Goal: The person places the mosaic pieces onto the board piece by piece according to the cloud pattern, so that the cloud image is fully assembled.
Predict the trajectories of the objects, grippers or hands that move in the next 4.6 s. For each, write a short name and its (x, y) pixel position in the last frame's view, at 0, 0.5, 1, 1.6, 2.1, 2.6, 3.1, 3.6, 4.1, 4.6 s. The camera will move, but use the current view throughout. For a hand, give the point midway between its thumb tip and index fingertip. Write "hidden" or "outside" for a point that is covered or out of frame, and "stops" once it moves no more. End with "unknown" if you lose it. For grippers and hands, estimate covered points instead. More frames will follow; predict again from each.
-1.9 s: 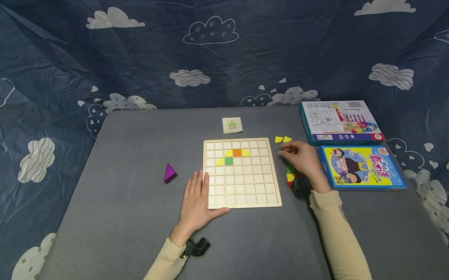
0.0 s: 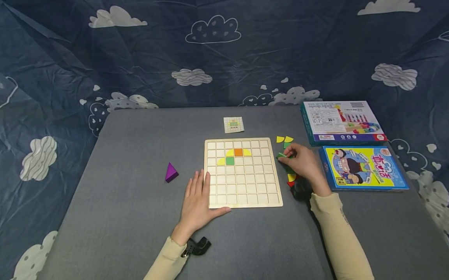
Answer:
green square tile: (282, 155) (258, 159) (241, 161) stops
right hand: (288, 157) (267, 159) (249, 160) (246, 159) (246, 160) (247, 159) (252, 159) (283, 146) (296, 146) (296, 147)

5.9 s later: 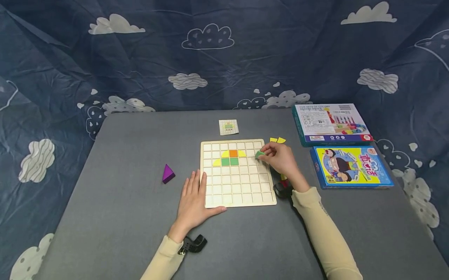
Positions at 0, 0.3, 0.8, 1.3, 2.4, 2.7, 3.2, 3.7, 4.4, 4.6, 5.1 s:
green square tile: (260, 154) (249, 159) (243, 161) stops
yellow quarter-circle tile: (281, 140) (281, 140) (281, 140) (281, 140) (281, 140) (281, 140) (280, 140) (280, 140) (281, 143) (280, 144) (267, 149)
right hand: (267, 155) (256, 158) (250, 160) (249, 159) (260, 159) (281, 150) (288, 140) (285, 141) (284, 144) (284, 145) (273, 151)

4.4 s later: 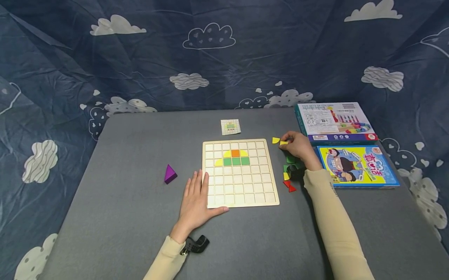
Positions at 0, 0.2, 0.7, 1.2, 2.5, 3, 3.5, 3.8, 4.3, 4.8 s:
yellow quarter-circle tile: (283, 143) (283, 144) (269, 149) (262, 152) (254, 161) stops
right hand: (287, 144) (286, 144) (275, 150) (268, 154) (258, 157) (258, 159) (259, 160) (260, 161) (273, 148) (280, 138)

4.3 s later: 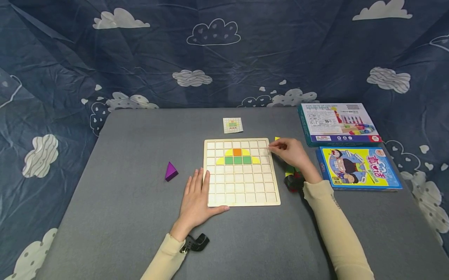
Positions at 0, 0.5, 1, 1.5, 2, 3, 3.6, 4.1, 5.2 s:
yellow quarter-circle tile: (277, 138) (278, 139) (278, 141) (278, 143) (264, 148) (220, 167) stops
right hand: (275, 148) (282, 138) (282, 140) (285, 143) (272, 150) (228, 166) (229, 167) (228, 169) (287, 153)

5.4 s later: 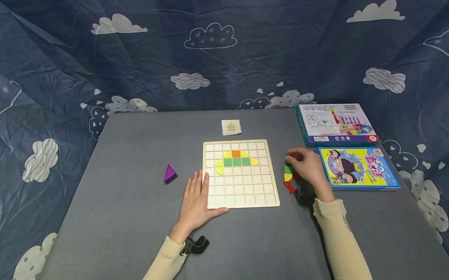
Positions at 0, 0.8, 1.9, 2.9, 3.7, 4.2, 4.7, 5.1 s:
green square tile: hidden (291, 160) (266, 160) (228, 170) stops
right hand: (293, 155) (296, 159) (272, 161) (236, 170) (236, 169) (240, 171) (276, 165) (291, 167)

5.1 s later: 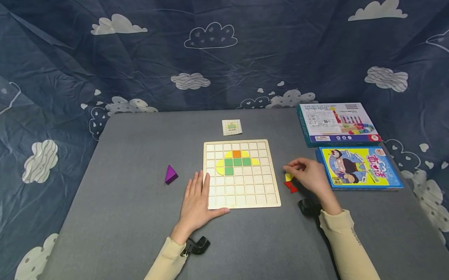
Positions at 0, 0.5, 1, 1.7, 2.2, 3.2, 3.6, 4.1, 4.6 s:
green square tile: (289, 169) (289, 169) (286, 168) (282, 167) (259, 168) (238, 170) stops
right hand: (293, 167) (296, 171) (293, 169) (287, 168) (266, 169) (246, 169) stops

